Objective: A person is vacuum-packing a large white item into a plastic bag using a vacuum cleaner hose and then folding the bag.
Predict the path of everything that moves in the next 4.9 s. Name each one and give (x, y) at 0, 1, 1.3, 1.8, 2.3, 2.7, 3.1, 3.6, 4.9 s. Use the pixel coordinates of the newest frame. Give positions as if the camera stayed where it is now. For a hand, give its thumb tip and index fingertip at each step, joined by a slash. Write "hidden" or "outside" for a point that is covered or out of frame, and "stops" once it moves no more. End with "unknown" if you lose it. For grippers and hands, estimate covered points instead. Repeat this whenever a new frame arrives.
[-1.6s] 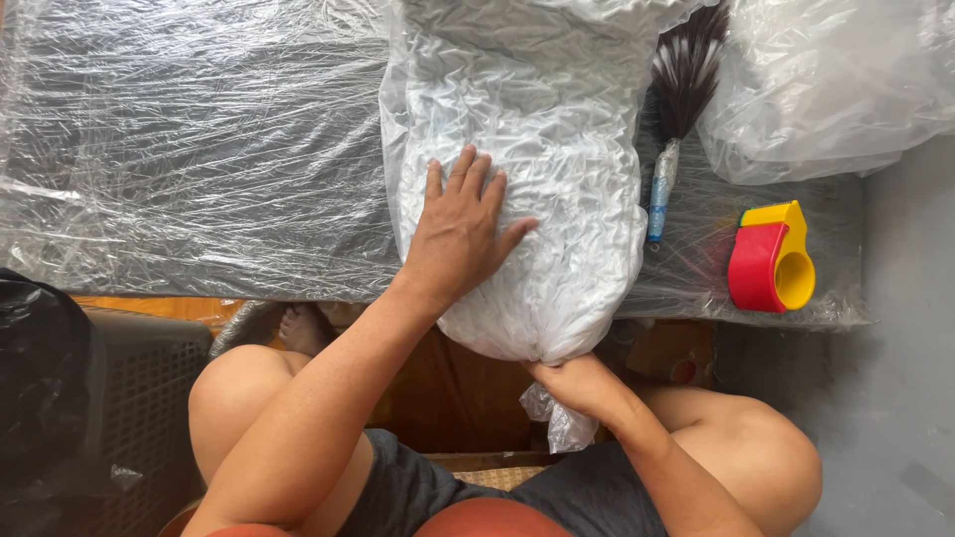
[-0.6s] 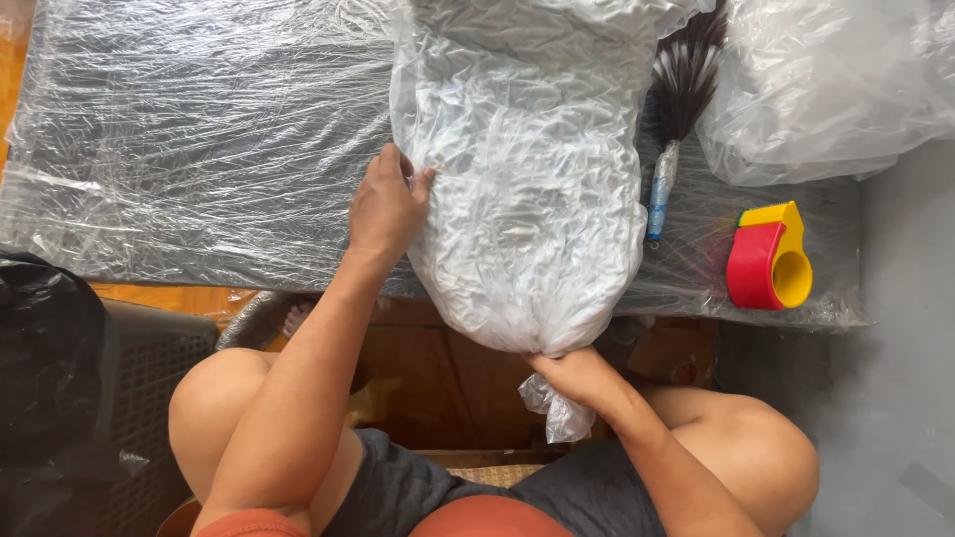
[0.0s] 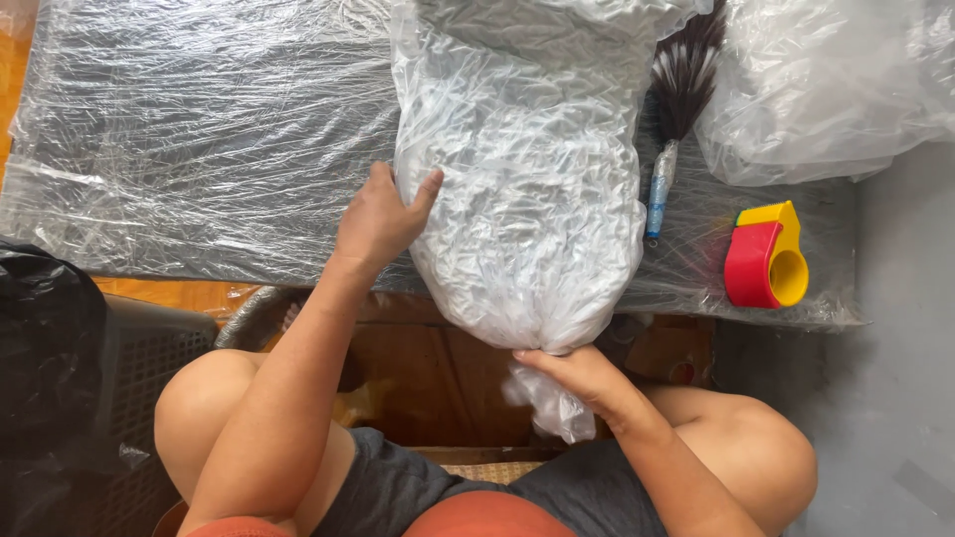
white pillow in a clear plastic bag: (522, 154) (498, 123) (500, 122) (497, 137) (490, 148) (485, 150) (488, 166) (485, 170) (482, 147)
left hand: (442, 175)/(397, 186) (408, 170)/(383, 185) (438, 237)/(399, 258) (469, 250)/(408, 235) (422, 231)/(393, 212) (396, 239)/(386, 234) (330, 210)/(307, 191) (460, 275)/(457, 258) (487, 335)/(465, 315)
right hand: (502, 354)/(531, 324) (538, 295)/(559, 283) (560, 297)/(555, 289) (572, 302)/(565, 291) (615, 304)/(612, 286) (556, 278)/(585, 288) (676, 282)/(682, 258) (582, 294)/(585, 278) (572, 329)/(565, 322)

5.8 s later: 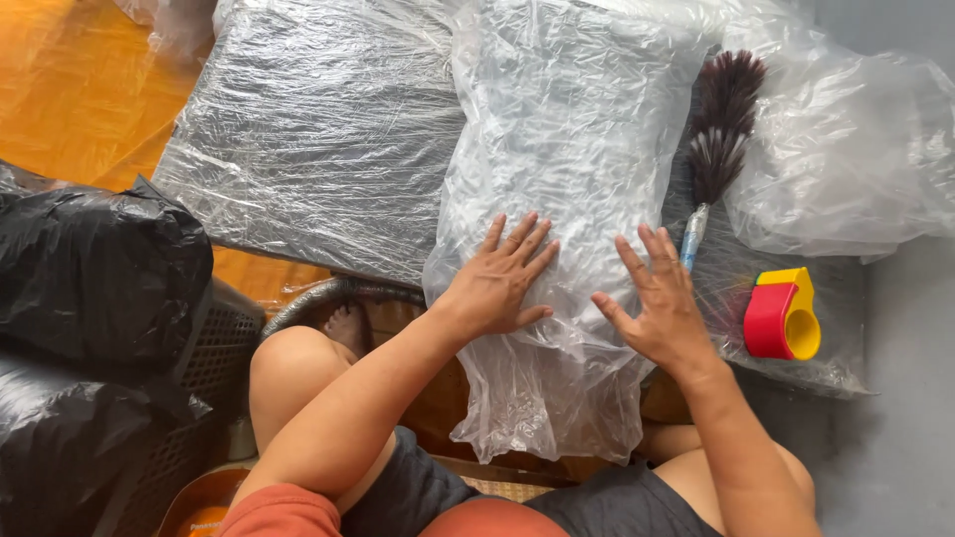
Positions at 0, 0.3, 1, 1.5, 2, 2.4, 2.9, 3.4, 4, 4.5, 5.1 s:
white pillow in a clear plastic bag: (567, 176) (566, 177) (568, 175) (565, 177) (565, 179) (562, 182) (561, 177) (509, 212) (511, 206) (519, 203) (524, 248)
left hand: (552, 314)/(555, 245) (539, 324)/(551, 247) (556, 289)/(551, 234) (552, 268)/(519, 218) (504, 237)/(456, 197) (489, 234)/(453, 196) (504, 202)/(454, 192) (443, 184)/(397, 140) (477, 255)/(436, 174) (450, 250)/(420, 173) (419, 264)/(401, 181)
right hand: (592, 302)/(614, 244) (587, 307)/(610, 250) (584, 307)/(606, 252) (601, 295)/(613, 255) (623, 268)/(655, 246) (612, 265)/(656, 248) (629, 246)/(631, 243) (656, 263)/(648, 269) (695, 204)/(732, 203) (757, 188)/(713, 202) (673, 233)/(665, 231)

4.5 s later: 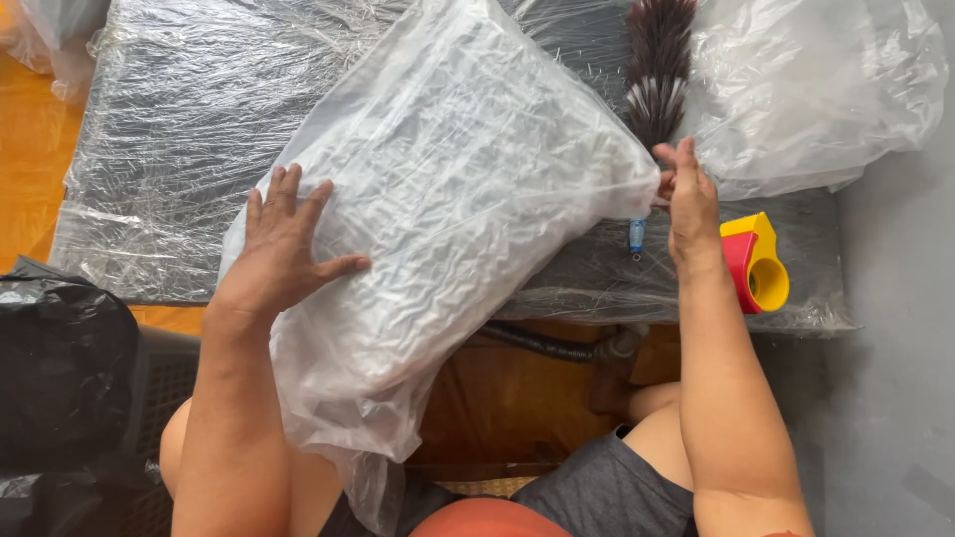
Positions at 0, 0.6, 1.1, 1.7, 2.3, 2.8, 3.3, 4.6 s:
white pillow in a clear plastic bag: (440, 201) (455, 248) (462, 249) (459, 247) (456, 236) (457, 238) (438, 248) (408, 166)
left hand: (373, 268)/(328, 190) (339, 291)/(307, 204) (340, 282)/(306, 200) (359, 292)/(326, 184) (391, 331)/(366, 208) (391, 332)/(367, 208) (304, 256)/(210, 211) (98, 118)/(125, 117)
right hand: (689, 139)/(653, 159) (614, 201)/(607, 200) (626, 190)/(625, 196) (618, 176)/(623, 193) (635, 174)/(621, 187) (622, 170)/(616, 185) (623, 205)/(620, 218) (719, 107)/(686, 75)

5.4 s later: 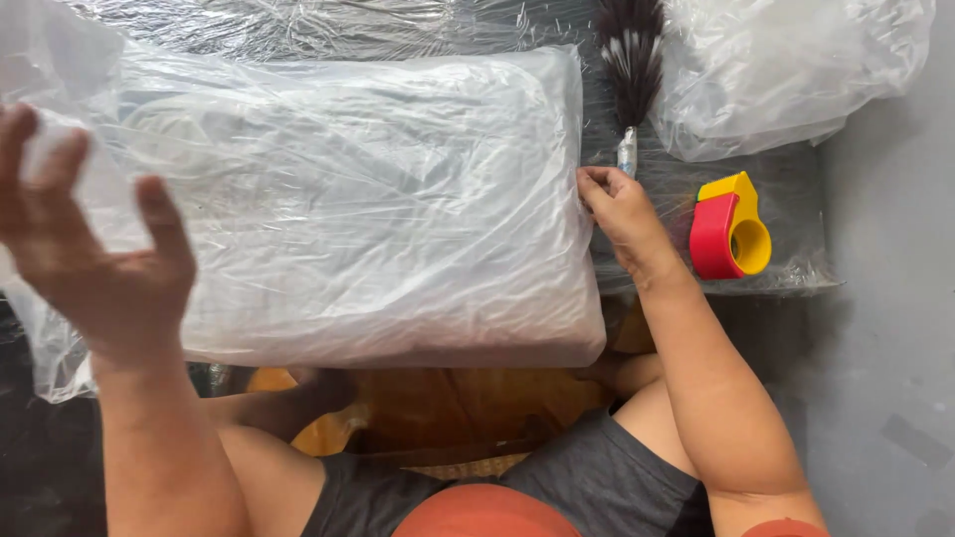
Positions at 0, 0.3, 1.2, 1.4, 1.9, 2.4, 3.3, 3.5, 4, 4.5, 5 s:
white pillow in a clear plastic bag: (343, 209) (349, 203) (365, 226) (349, 225) (338, 217) (339, 215) (326, 218) (326, 218) (320, 218) (325, 220) (332, 215)
left hand: (193, 176)/(142, 134) (360, 234)/(304, 156) (288, 207)/(278, 136) (444, 274)/(431, 179) (491, 311)/(486, 206) (490, 314)/(482, 210) (488, 316)/(479, 214) stops
right hand: (579, 173)/(575, 175) (582, 188)/(582, 191) (584, 227)/(576, 231) (582, 229)/(574, 232) (558, 254)/(565, 244) (525, 255)/(557, 248) (535, 279)/(537, 269) (542, 265)/(552, 264) (531, 263)/(537, 261) (546, 265)/(548, 267) (578, 217)/(602, 198)

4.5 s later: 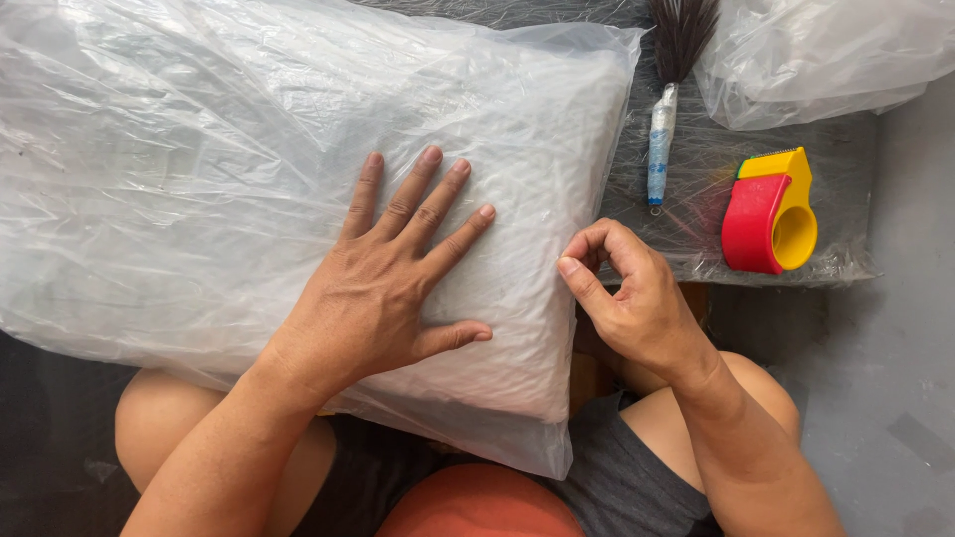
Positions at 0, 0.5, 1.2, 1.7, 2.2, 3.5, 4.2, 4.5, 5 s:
white pillow in a clear plastic bag: (298, 206) (305, 205) (315, 223) (336, 240) (361, 296) (350, 293) (350, 311) stops
left hand: (495, 332)/(493, 208) (495, 335)/(492, 211) (534, 350)/(491, 245) (448, 295)/(430, 289) (350, 305)/(315, 319) (537, 103)/(463, 143) (566, 137)/(498, 175) (570, 147)/(503, 178) (572, 156)/(504, 184)
right hand: (567, 264)/(569, 266) (610, 207)/(640, 184) (574, 166)/(638, 119) (637, 131)/(640, 66) (600, 177)/(601, 197) (612, 166)/(617, 187) (519, 294)/(546, 282) (526, 285)/(547, 285) (571, 278)/(580, 283)

